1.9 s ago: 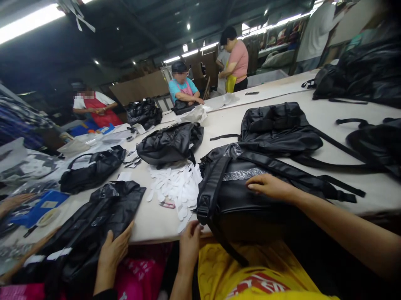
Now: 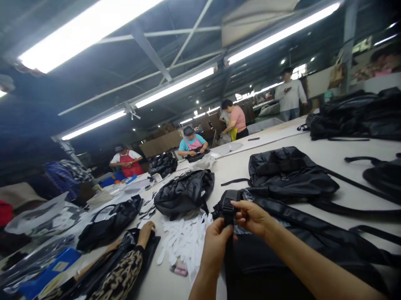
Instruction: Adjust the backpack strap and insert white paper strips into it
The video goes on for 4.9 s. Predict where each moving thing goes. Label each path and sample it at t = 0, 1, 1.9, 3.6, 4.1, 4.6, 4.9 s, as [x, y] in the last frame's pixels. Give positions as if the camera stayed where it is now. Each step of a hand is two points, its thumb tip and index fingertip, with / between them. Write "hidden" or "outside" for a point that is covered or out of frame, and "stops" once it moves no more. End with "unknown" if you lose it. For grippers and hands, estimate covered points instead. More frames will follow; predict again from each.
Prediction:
black backpack shoulder strap: [229, 204] [230, 211] [239, 195] [240, 192] [239, 190] [244, 201] [252, 233]
left hand: [232, 225]/[234, 226] [231, 232]/[232, 234] [238, 212]/[236, 209] [249, 243]/[244, 226] [245, 217]/[237, 203] [248, 225]/[249, 219] [242, 235]/[247, 228]
right hand: [230, 204]/[236, 206] [233, 202]/[240, 204] [243, 181]/[248, 181] [244, 170]/[249, 173] unknown

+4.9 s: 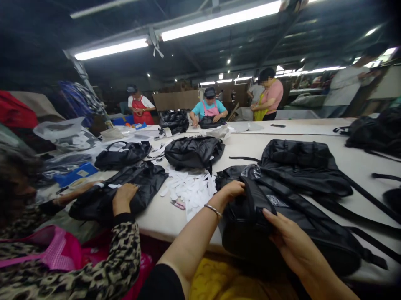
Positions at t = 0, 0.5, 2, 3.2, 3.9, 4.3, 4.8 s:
black backpack shoulder strap: [257, 198] [249, 211] [236, 213] [235, 216] [231, 211] [232, 204] [225, 191]
white paper strip: hidden hidden hidden [214, 174] [227, 202] [230, 207] [248, 218]
left hand: [247, 197]/[253, 194] [242, 199]/[243, 194] [237, 213]/[238, 209] [234, 217]/[237, 213] [230, 209]/[231, 205] [232, 211]/[233, 207] [218, 196]/[221, 197]
right hand: [263, 212]/[257, 210] [248, 225]/[244, 226] [231, 193]/[229, 190] [221, 177]/[225, 180] [250, 205]/[238, 197] [242, 213]/[239, 207] [253, 219]/[255, 221]

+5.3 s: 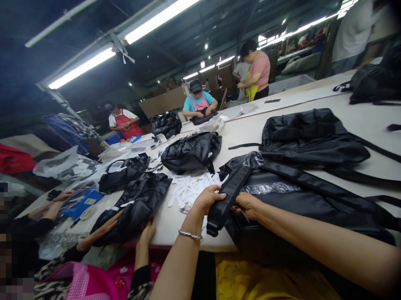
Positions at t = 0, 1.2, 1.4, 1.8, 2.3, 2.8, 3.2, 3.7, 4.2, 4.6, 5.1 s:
black backpack shoulder strap: [230, 192] [233, 195] [230, 195] [232, 189] [229, 199] [234, 181] stops
white paper strip: hidden [219, 200] [217, 198] [215, 194] [216, 200] [217, 199] [218, 202] [216, 197] [216, 192] [217, 193] [219, 194]
left hand: [227, 196]/[224, 191] [230, 201]/[223, 194] [228, 202]/[223, 195] [226, 203]/[222, 195] [223, 206]/[221, 200] [217, 202]/[219, 202] [216, 203]/[215, 194] [212, 200]/[218, 195] [212, 192]/[213, 190] [217, 193]/[217, 193] [220, 194]/[220, 194]

